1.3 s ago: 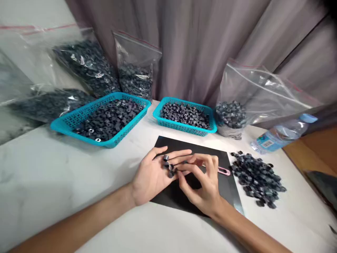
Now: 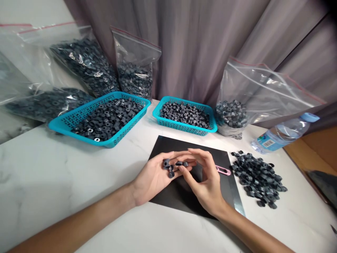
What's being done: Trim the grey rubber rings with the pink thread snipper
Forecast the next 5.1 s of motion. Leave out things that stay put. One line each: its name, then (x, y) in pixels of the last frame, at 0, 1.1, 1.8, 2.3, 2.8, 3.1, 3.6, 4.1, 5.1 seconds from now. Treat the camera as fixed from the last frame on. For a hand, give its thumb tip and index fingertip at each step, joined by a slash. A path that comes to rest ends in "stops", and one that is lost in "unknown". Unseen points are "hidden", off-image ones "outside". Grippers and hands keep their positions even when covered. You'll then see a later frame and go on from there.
left hand: (176, 153)/(190, 151) (176, 155)/(188, 156) (174, 153)/(168, 162) (236, 65)/(226, 80) (248, 77)/(243, 72) (243, 92)/(236, 89) unknown
right hand: (184, 167)/(190, 151) (191, 153)/(187, 157) (195, 148)/(185, 150) (187, 138)/(177, 149) (182, 138)/(174, 148) (183, 138)/(174, 149) (180, 141)/(172, 152) (182, 140)/(174, 152) (218, 197)/(212, 207)

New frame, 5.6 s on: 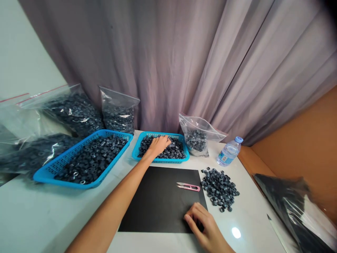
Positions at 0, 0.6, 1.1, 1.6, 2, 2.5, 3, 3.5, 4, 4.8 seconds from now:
large handful of grey rubber rings: hidden (147, 144) (157, 177) (158, 185) (158, 182) (160, 183) (156, 182) (153, 185) (156, 186) (157, 187)
right hand: (187, 216)/(188, 226) (190, 206)/(190, 217) (145, 242)/(153, 213) (166, 190)/(165, 187) (169, 169)/(167, 172) (177, 169)/(176, 164) (169, 169)/(165, 165) (169, 166)/(166, 169) (172, 182)/(172, 184) (164, 142)/(165, 138)

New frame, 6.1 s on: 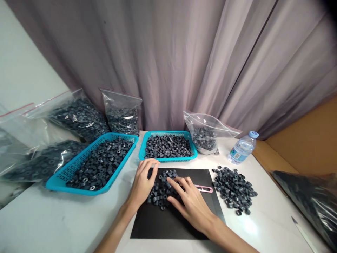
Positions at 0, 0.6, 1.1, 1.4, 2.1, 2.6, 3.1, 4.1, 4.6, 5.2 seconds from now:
pink thread snipper: (202, 188) (202, 188) (202, 188) (202, 188) (202, 188) hidden hidden (208, 192) (204, 189) (202, 187)
left hand: (158, 165)/(160, 164) (173, 145)/(173, 140) (170, 147)/(170, 141) (184, 153)/(181, 138) (173, 153)/(173, 154) (190, 207)/(191, 185) (182, 195)/(186, 189) (175, 166)/(176, 160) (175, 165)/(176, 169) (177, 163)/(178, 168)
right hand: (170, 199)/(167, 179) (178, 190)/(175, 178) (179, 192)/(174, 185) (182, 187)/(178, 185) (193, 182)/(184, 181) (197, 182)/(190, 178) (190, 182)/(186, 181) (195, 202)/(192, 201) (196, 199)/(194, 201) (197, 196)/(196, 198)

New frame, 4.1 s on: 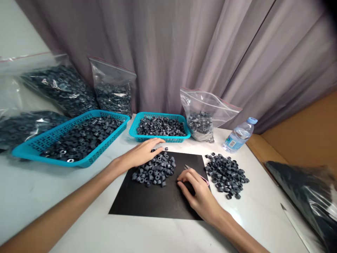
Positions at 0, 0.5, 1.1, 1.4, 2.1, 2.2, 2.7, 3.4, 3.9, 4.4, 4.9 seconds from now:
pink thread snipper: (197, 174) (194, 172) (192, 169) (191, 169) (192, 169) (191, 168) (191, 170) stops
left hand: (164, 148)/(167, 143) (165, 148)/(166, 153) (166, 145)/(167, 152) (165, 148)/(162, 156) (161, 148)/(156, 156) (162, 147)/(159, 153) (175, 150)/(172, 153) (159, 140)/(161, 138) (157, 145)/(160, 144) (170, 175)/(174, 169) (174, 173)/(176, 166)
right hand: (182, 184)/(179, 183) (183, 181)/(181, 183) (185, 179)/(183, 181) (184, 178)/(182, 181) (184, 176)/(182, 180) (185, 175)/(183, 180) (184, 176)/(183, 181) (183, 178)/(183, 182) (185, 176)/(185, 181) (186, 179)/(184, 175) (185, 179)/(185, 173)

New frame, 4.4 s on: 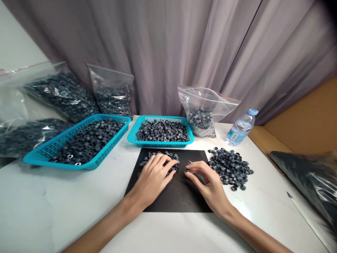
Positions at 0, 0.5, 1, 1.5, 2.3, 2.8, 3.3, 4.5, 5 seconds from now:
pink thread snipper: (192, 164) (191, 163) (191, 163) (191, 162) (202, 170) (201, 168) (199, 171) (192, 165) (193, 164)
few grey rubber rings: hidden hidden hidden hidden (182, 169) (186, 169) (187, 170) (170, 178) (172, 172)
left hand: (173, 170)/(178, 164) (177, 169)/(179, 161) (176, 164)/(178, 164) (179, 169)/(181, 166) (181, 166)/(186, 165) (189, 173)/(190, 166) (189, 175)/(189, 167) (180, 181)/(176, 177) (185, 173)/(182, 175)
right hand: (189, 174)/(187, 170) (188, 173)/(188, 168) (189, 172)/(189, 167) (190, 172)/(189, 167) (198, 169)/(195, 166) (199, 169)/(200, 161) (195, 174)/(193, 171) (190, 176)/(186, 176) (188, 175)/(183, 171)

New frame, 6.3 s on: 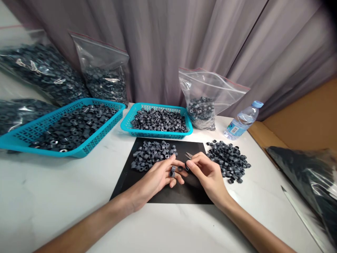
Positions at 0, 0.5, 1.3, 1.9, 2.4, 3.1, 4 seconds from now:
pink thread snipper: (193, 158) (196, 163) (198, 163) (190, 156) stops
few grey rubber rings: (175, 170) (174, 172) (174, 173) (176, 174) (165, 158) (163, 160) (173, 175)
left hand: (179, 156)/(186, 166) (176, 161)/(182, 169) (178, 164)/(181, 167) (180, 163)/(186, 168) (170, 150)/(174, 154) (170, 153)/(174, 153) (178, 161)/(183, 172)
right hand: (189, 163)/(189, 170) (192, 168)/(185, 163) (193, 169)/(190, 169) (189, 172)/(186, 160) (189, 167)/(185, 162) (185, 170)/(180, 169) (187, 175)/(181, 164)

